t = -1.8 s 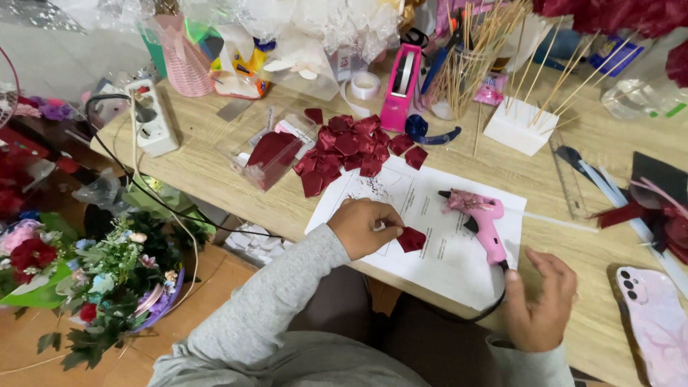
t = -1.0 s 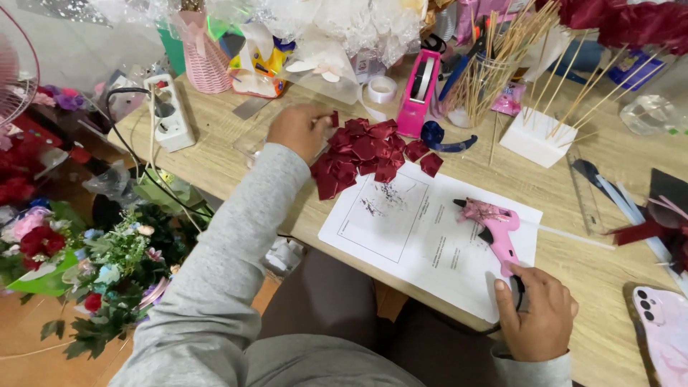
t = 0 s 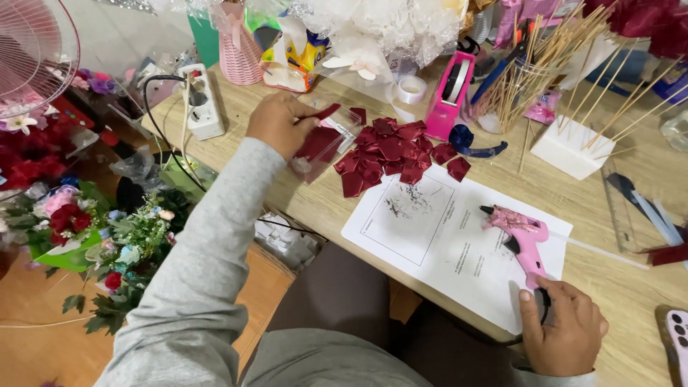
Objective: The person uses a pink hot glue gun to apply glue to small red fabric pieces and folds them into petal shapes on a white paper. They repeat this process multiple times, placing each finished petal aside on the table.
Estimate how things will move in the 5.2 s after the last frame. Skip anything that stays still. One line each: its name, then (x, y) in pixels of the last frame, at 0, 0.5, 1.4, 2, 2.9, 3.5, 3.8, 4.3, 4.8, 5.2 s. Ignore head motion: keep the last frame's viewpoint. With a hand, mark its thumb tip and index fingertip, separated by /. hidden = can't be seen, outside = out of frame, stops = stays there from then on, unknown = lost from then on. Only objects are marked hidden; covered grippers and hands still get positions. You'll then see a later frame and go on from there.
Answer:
pink hot glue gun: (527, 236) (527, 236) (527, 236) (527, 236) (525, 237) (524, 230) (541, 239) (523, 241) (507, 238) (500, 233)
red satin fabric piece: (325, 113) (446, 232) (484, 246) (483, 250) (458, 254) stops
left hand: (320, 124)/(318, 120) (426, 236)/(441, 229) (349, 186)/(358, 176) (428, 263)/(438, 252) (439, 272)/(455, 253) (445, 267)/(455, 249) (447, 262)/(451, 248) stops
right hand: (525, 295)/(540, 280) (527, 293)/(539, 279) (496, 289)/(518, 262) (485, 277)/(497, 257) (506, 264)/(525, 251) (505, 255)/(535, 255) (515, 261)/(517, 264) (496, 265)/(496, 262) (489, 263)/(493, 267) (480, 255)/(490, 261)

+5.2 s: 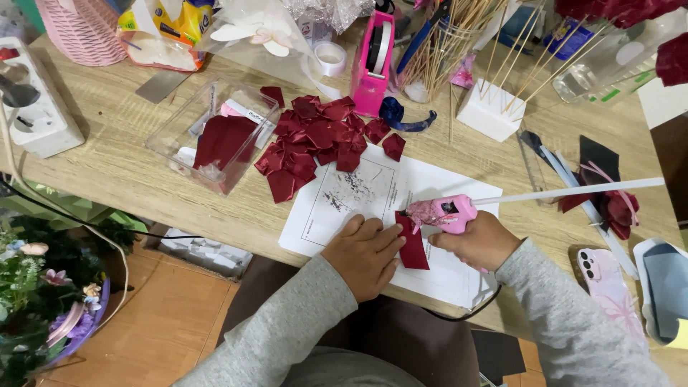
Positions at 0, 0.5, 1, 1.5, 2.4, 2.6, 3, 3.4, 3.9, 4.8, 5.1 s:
pink hot glue gun: (449, 213) (463, 213) (465, 215) (472, 256) (481, 267) (478, 268) (484, 207) (466, 208) stops
red satin fabric piece: (412, 241) (412, 241) (412, 241) (412, 241) (412, 241) (412, 241) (412, 241) (412, 241) (409, 253) stops
left hand: (401, 258)/(402, 242) (401, 259)/(403, 241) (402, 259)/(403, 242) (401, 259)/(403, 241) (397, 261)/(403, 242) (397, 261)/(403, 242) (397, 261)/(402, 244) (398, 262)/(403, 247) (395, 265)/(402, 256) stops
right hand: (433, 239)/(442, 243) (450, 241)/(456, 244) (447, 235)/(455, 236) (449, 278)/(455, 280) (461, 293)/(458, 278) (460, 293)/(460, 280) (477, 237)/(471, 218) (472, 217)/(484, 214) (417, 246)/(423, 233) (415, 241)/(409, 236) (414, 243)/(409, 234)

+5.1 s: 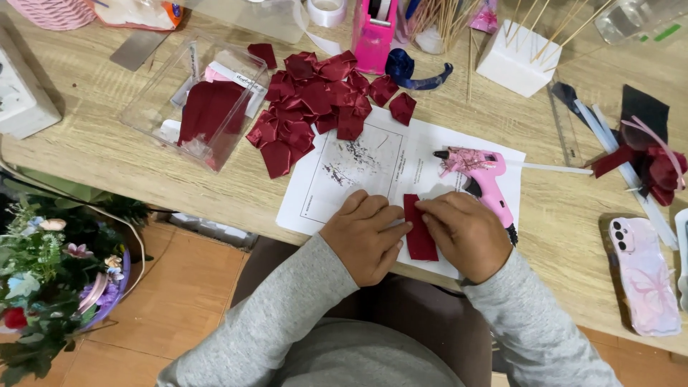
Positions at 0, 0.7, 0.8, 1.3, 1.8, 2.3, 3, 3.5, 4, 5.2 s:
red satin fabric piece: (420, 229) (419, 230) (418, 230) (418, 234) (415, 241) stops
right hand: (426, 216)/(420, 206) (429, 220)/(421, 214) (427, 218)/(421, 214) (421, 220)/(425, 193) (425, 219)/(420, 207) (427, 221)/(418, 220) (436, 227)/(419, 219) (462, 272)/(446, 265) (443, 283)/(430, 269) (393, 286)/(413, 254)

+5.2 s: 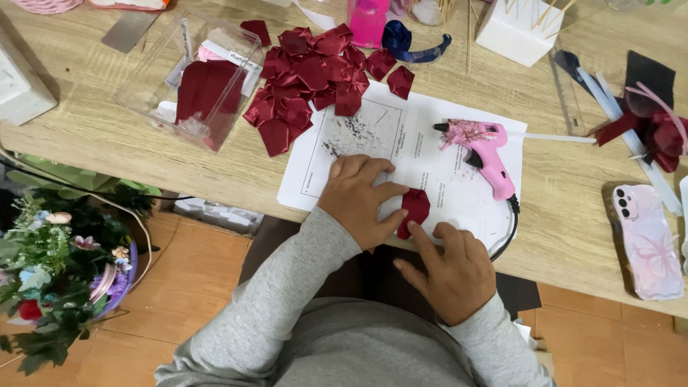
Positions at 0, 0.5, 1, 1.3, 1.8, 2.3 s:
red satin fabric piece: (414, 212) (415, 212) (416, 205) (417, 204) (419, 200) (421, 197)
right hand: (395, 257)/(414, 224) (412, 241)/(415, 222) (416, 227)/(417, 220) (417, 218)/(420, 219) (418, 212)/(429, 212) (394, 250)/(418, 211)

